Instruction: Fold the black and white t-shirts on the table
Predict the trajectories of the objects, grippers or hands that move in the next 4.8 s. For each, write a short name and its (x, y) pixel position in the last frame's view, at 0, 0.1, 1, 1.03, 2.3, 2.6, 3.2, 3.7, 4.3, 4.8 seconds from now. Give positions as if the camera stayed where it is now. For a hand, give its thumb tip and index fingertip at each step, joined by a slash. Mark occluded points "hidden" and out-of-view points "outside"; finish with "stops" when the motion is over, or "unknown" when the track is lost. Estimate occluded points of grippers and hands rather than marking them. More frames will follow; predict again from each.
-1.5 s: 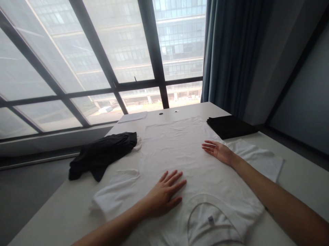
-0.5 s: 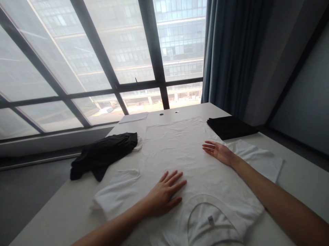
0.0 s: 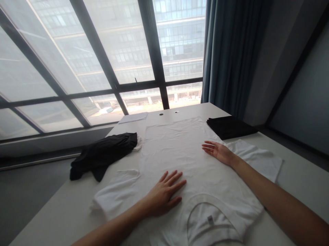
right hand: (210, 143)/(206, 141) (210, 143)/(206, 141) (210, 143)/(206, 141) (210, 143)/(206, 141) (210, 143)/(206, 142) (210, 143)/(206, 142) (210, 143)/(206, 142) (220, 138)/(218, 136) (223, 137)/(220, 135) (220, 137)/(214, 137)

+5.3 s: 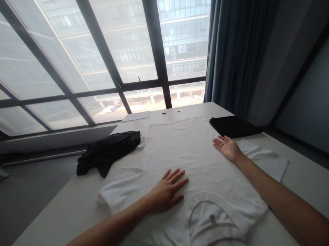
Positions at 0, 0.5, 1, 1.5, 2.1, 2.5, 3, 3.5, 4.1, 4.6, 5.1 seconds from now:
right hand: (223, 137)/(219, 136) (216, 140)/(208, 140) (224, 136)/(220, 133) (214, 142)/(207, 140) stops

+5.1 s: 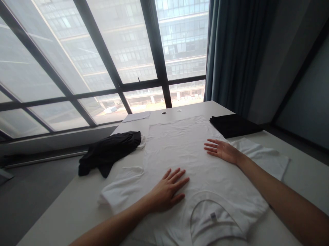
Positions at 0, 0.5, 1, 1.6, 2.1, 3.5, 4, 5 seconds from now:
right hand: (214, 141)/(209, 140) (225, 137)/(225, 135) (223, 135)/(217, 134) (222, 136)/(218, 134) (222, 136)/(217, 135) (221, 136)/(217, 135) (221, 136)/(216, 135) (223, 137)/(222, 134)

